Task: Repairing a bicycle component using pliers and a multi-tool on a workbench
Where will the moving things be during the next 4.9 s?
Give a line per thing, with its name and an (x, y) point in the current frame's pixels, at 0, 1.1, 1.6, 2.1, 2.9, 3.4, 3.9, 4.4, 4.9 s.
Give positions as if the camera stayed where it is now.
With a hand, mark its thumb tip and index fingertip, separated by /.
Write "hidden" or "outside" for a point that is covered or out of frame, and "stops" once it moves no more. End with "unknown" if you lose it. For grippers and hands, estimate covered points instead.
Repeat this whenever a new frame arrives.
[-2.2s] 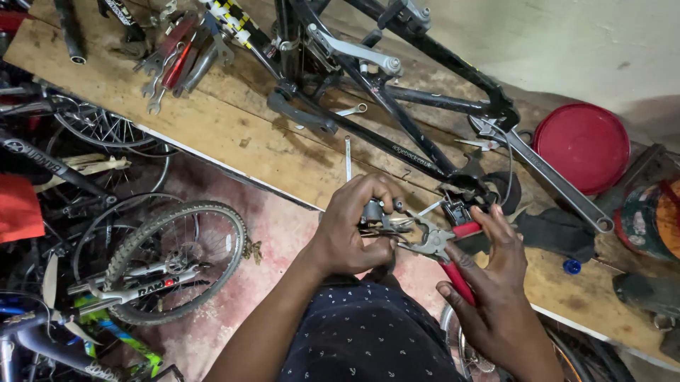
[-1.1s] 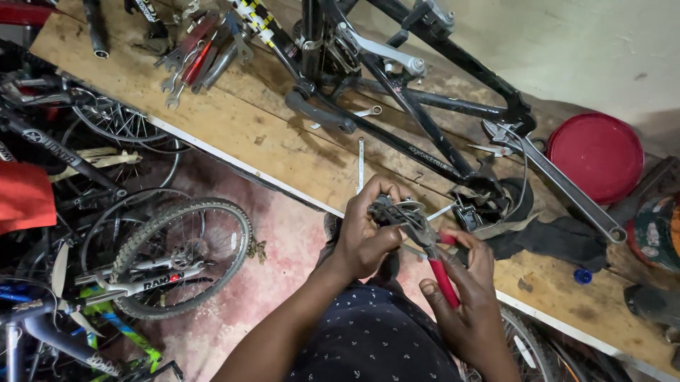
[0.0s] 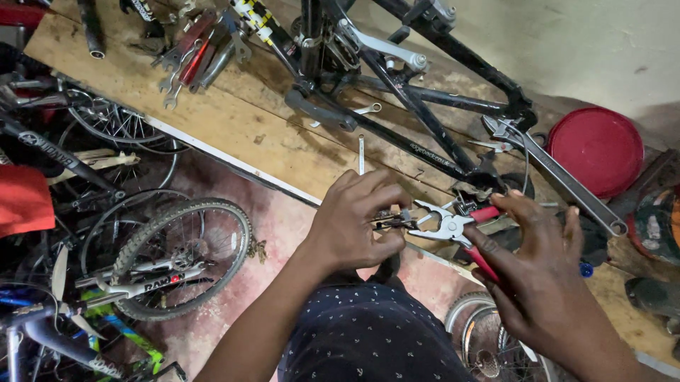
black rear derailleur: (391, 221) (391, 219) (389, 223) (389, 227) (380, 222) (381, 223) (384, 221) (379, 225) (388, 203)
left hand: (391, 235)/(403, 209) (388, 232)/(389, 212) (384, 235)/(385, 214) (388, 239)/(386, 219) (384, 235)/(380, 215) (388, 233)/(379, 217) (389, 232)/(381, 215) (395, 232)/(378, 219) (404, 213)/(395, 198)
right hand: (483, 276)/(466, 233) (500, 259)/(464, 217) (493, 257)/(466, 224) (495, 258)/(471, 232) (502, 258)/(460, 219) (505, 242)/(474, 219) (499, 232)/(476, 214) (502, 257)/(478, 217) (462, 260)/(459, 239)

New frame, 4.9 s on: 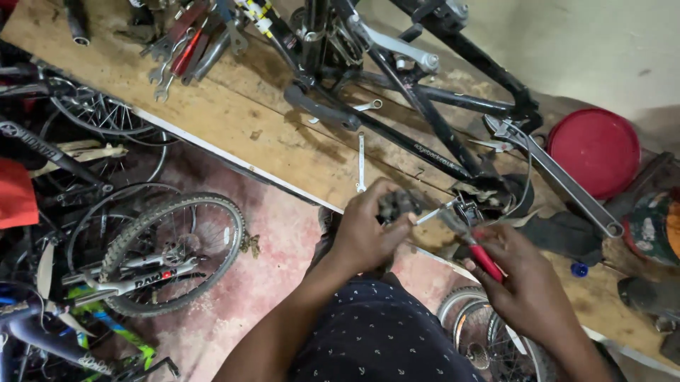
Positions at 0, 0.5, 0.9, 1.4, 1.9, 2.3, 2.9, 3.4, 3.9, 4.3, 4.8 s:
red-handled pliers: (470, 240) (480, 245) (473, 228) (406, 197) (398, 162) stops
black rear derailleur: (396, 207) (442, 200) (410, 212) (381, 189) (387, 169) (381, 173) stops
black folding multi-tool: (469, 210) (469, 210) (469, 210) (469, 210) (469, 210) (473, 210) (452, 210) (446, 217) (441, 226) (458, 211) (468, 217)
left hand: (411, 217)/(402, 201) (437, 208)/(427, 193) (389, 177)/(394, 166) (387, 206)/(381, 189) (387, 187)/(379, 168) (381, 195)/(368, 181) (373, 211)/(379, 196) (421, 218)/(432, 201) (405, 238)/(412, 223) (391, 216)/(400, 207) (382, 210)/(385, 202)
right hand: (468, 265)/(465, 243) (458, 270)/(464, 247) (451, 254)/(453, 245) (404, 206)/(406, 209) (446, 210)/(451, 208) (464, 228)/(480, 210) (443, 230)/(453, 208) (460, 222)/(461, 198) (432, 239)/(435, 220) (455, 203)/(459, 189) (457, 207)/(463, 197)

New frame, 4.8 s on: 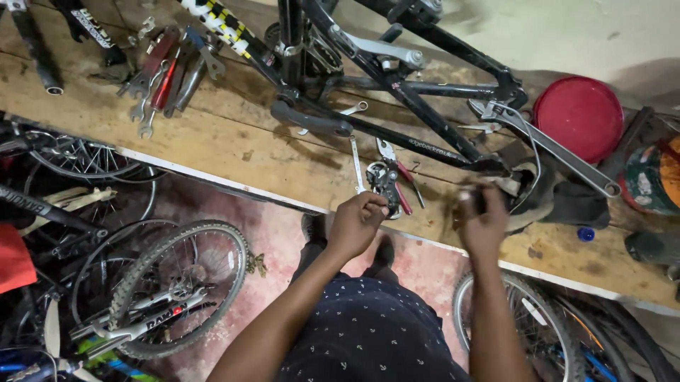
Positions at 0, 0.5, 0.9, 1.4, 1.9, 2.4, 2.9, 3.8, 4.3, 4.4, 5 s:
black folding multi-tool: (470, 204) (408, 211) (404, 205) (410, 207) (417, 208) (408, 212) (406, 216) (405, 229) (403, 228) (404, 228) (397, 235)
left hand: (383, 210)/(385, 202) (390, 213)/(388, 192) (402, 229)/(402, 200) (404, 232)/(396, 212) (411, 227)/(408, 201) (402, 226)/(406, 191) (402, 232)/(405, 197) (386, 194)/(392, 191) (391, 193)/(396, 192) (393, 192)/(398, 192) (386, 204)/(384, 206)
right hand: (456, 195)/(460, 185) (417, 236)/(413, 186) (414, 232)/(414, 182) (415, 214)/(413, 185) (432, 212)/(428, 187) (417, 215)/(412, 187) (416, 222)/(415, 195) (409, 210)/(400, 203) (434, 214)/(405, 222) (415, 213)/(405, 223) (399, 208)/(398, 206)

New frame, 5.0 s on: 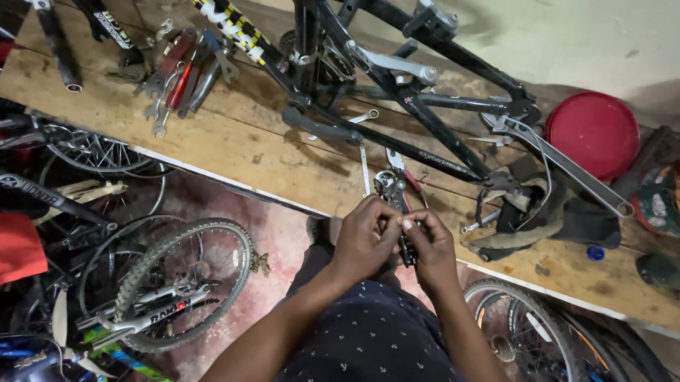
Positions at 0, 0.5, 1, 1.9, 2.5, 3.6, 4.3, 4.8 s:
black rear derailleur: (390, 189) (390, 189) (390, 189) (398, 192) (399, 206) (385, 216) (385, 204) (395, 205)
black folding multi-tool: (407, 247) (418, 257) (420, 260) (418, 245) (424, 235) (446, 226) (419, 225) (432, 218)
left hand: (398, 217)/(396, 218) (407, 228)/(400, 238) (425, 236)/(410, 243) (406, 201)/(389, 190) (401, 218)/(373, 172) (380, 195)/(368, 203) (382, 192)/(381, 193) (376, 189)/(388, 207)
right hand: (410, 220)/(409, 217) (414, 218)/(409, 215) (414, 214)/(409, 213) (421, 217)/(418, 218) (408, 225)/(421, 220) (421, 233)/(428, 206) (395, 221)/(410, 201) (407, 208)/(424, 201)

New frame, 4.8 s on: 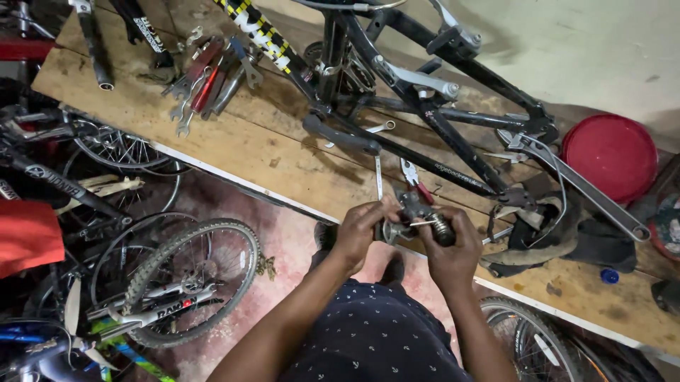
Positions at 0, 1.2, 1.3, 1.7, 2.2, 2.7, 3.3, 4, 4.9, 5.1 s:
black rear derailleur: (406, 215) (412, 225) (411, 226) (406, 228) (394, 204) (408, 208) (409, 208) (409, 209) stops
black folding multi-tool: (441, 230) (450, 244) (450, 247) (448, 248) (463, 248) (457, 256) (449, 254) (445, 260) (451, 260) (452, 264)
left hand: (387, 199)/(398, 217) (426, 251)/(431, 225) (424, 257)/(430, 228) (430, 243)/(430, 221) (411, 214)/(411, 191) (431, 207)/(417, 206) (432, 206)/(422, 202) (431, 210)/(423, 201) (437, 222)/(428, 181) (436, 227)/(415, 172)
right hand: (417, 219)/(434, 213) (416, 227)/(443, 230) (417, 227)/(442, 231) (420, 232)/(436, 233) (434, 252)/(452, 227) (433, 265)/(434, 228) (424, 259)/(426, 225) (421, 267)/(427, 231) (424, 274)/(412, 254) (432, 267)/(407, 254)

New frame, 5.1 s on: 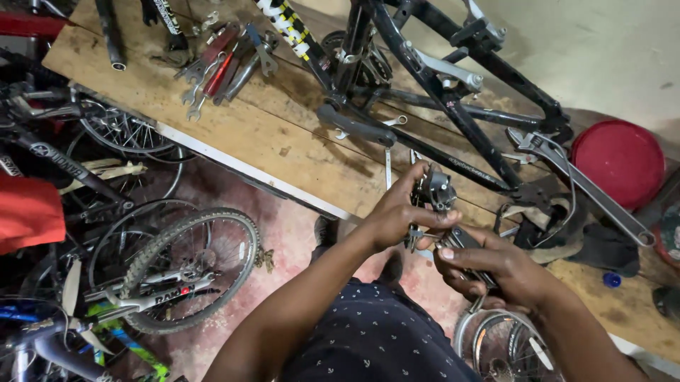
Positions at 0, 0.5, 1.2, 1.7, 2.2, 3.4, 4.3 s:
black rear derailleur: (427, 202) (423, 203) (409, 209) (410, 214) (402, 210) (409, 206) (402, 201)
black folding multi-tool: (464, 254) (453, 251) (449, 238) (443, 234) (433, 231) (451, 247) (439, 238)
left hand: (450, 217)/(428, 165) (447, 211)/(441, 191) (435, 202)/(436, 209) (442, 209)/(434, 210) (439, 205)/(426, 197) (415, 215)/(404, 199) (431, 202)/(418, 186)
right hand: (444, 256)/(419, 243) (425, 258)/(413, 228) (444, 253)/(436, 195) (430, 245)/(455, 231) (424, 253)/(424, 215) (440, 273)/(426, 225) (421, 249)/(419, 220)

